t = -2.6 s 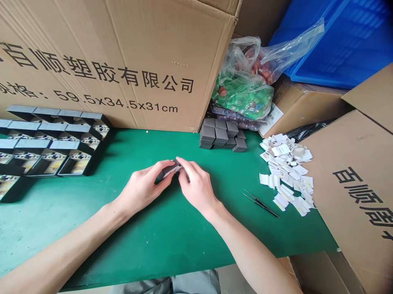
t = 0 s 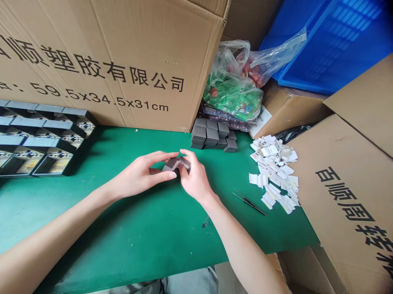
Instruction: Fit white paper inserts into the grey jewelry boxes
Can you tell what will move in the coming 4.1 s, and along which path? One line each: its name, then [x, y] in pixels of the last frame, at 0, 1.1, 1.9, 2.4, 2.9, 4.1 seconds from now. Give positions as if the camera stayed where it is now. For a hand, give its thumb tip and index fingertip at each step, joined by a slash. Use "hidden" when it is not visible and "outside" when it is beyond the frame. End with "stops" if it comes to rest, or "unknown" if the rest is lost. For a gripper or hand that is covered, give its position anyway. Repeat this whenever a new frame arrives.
grey jewelry box: [177, 165] [171, 157] [164, 158] [167, 157] [173, 164] [177, 168]
white paper insert: hidden hidden [192, 154] [188, 164] [183, 157] [179, 161]
left hand: [177, 174]/[178, 155] [170, 172]/[170, 149] [169, 170]/[168, 151] [169, 167]/[166, 147] [179, 177]/[174, 151] [183, 182]/[176, 155]
right hand: [181, 165]/[178, 150] [258, 162]/[259, 156] [193, 151]/[193, 148] [188, 164]/[187, 156] [187, 158]/[189, 155] [186, 161]/[180, 163]

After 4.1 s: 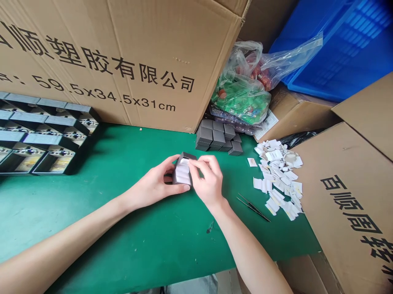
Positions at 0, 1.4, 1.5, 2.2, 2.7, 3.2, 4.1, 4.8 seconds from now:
grey jewelry box: [184, 170] [187, 175] [187, 174] [187, 177] [186, 170] [182, 169] [230, 140] [230, 141]
white paper insert: [185, 163] [191, 167] [192, 166] [192, 169] [192, 164] hidden hidden hidden
left hand: [190, 186]/[182, 157] [191, 192]/[188, 160] [191, 192]/[186, 159] [191, 195]/[191, 164] [186, 184]/[184, 153] [187, 183]/[182, 155] [185, 170]/[184, 168] [183, 171]/[184, 170]
right hand: [193, 163]/[187, 165] [187, 166]/[186, 160] [187, 166]/[187, 162] [192, 168]/[192, 167] [201, 160]/[189, 156] [184, 181]/[186, 162] [234, 145]/[228, 139] [244, 156]/[235, 149]

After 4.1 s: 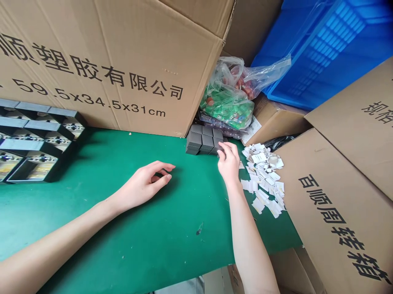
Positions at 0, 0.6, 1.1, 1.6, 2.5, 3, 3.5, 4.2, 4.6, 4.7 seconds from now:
grey jewelry box: hidden hidden hidden outside outside [66, 169] [160, 166] stops
small bunch of white paper inserts: hidden hidden hidden hidden hidden hidden hidden hidden [198, 169] [185, 164]
left hand: [175, 174]/[174, 172] [173, 175]/[174, 174] [173, 177]/[175, 174] [169, 177]/[174, 174] [168, 171]/[171, 173] [150, 156]/[153, 158] [161, 179]/[160, 145] [146, 144]/[153, 142] [143, 142]/[149, 150] [142, 144]/[147, 151]
right hand: [222, 150]/[217, 143] [229, 159]/[221, 153] unknown

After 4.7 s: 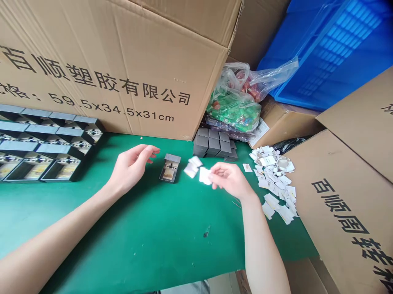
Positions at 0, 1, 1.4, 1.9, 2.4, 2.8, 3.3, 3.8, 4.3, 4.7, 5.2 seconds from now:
white paper insert: [206, 176] [174, 174] [189, 166] [182, 176] [175, 176] [174, 172] stops
small bunch of white paper inserts: [193, 167] [171, 160] stops
left hand: [154, 148]/[158, 154] [176, 171]/[166, 183] [159, 154]/[152, 172] [164, 169]/[170, 153] [162, 171]/[172, 157] [167, 174]/[173, 158] [167, 173]/[174, 159] [169, 174]/[175, 160] [167, 175]/[175, 162] [167, 174]/[176, 159] [166, 179]/[159, 179]
right hand: [206, 177]/[208, 179] [184, 177]/[181, 181] [190, 169]/[192, 175] [183, 179]/[184, 180] [178, 177]/[177, 178] [177, 174]/[174, 175] [175, 174]/[174, 179] [176, 173]/[176, 177] [176, 173]/[175, 173] [177, 172]/[176, 173] [178, 172]/[174, 169]

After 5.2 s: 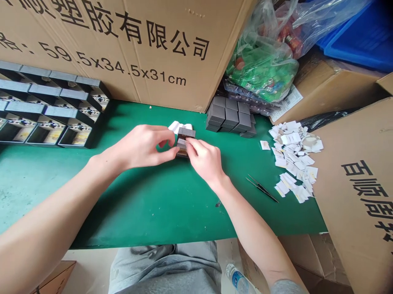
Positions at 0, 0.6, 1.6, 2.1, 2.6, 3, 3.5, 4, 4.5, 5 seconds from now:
left hand: [177, 149]/[169, 149] [177, 155]/[174, 154] [178, 158]/[185, 157] [177, 158]/[184, 155] [176, 157]/[183, 156] [177, 157]/[184, 155] [180, 156]/[182, 156] [178, 157]/[184, 156] stops

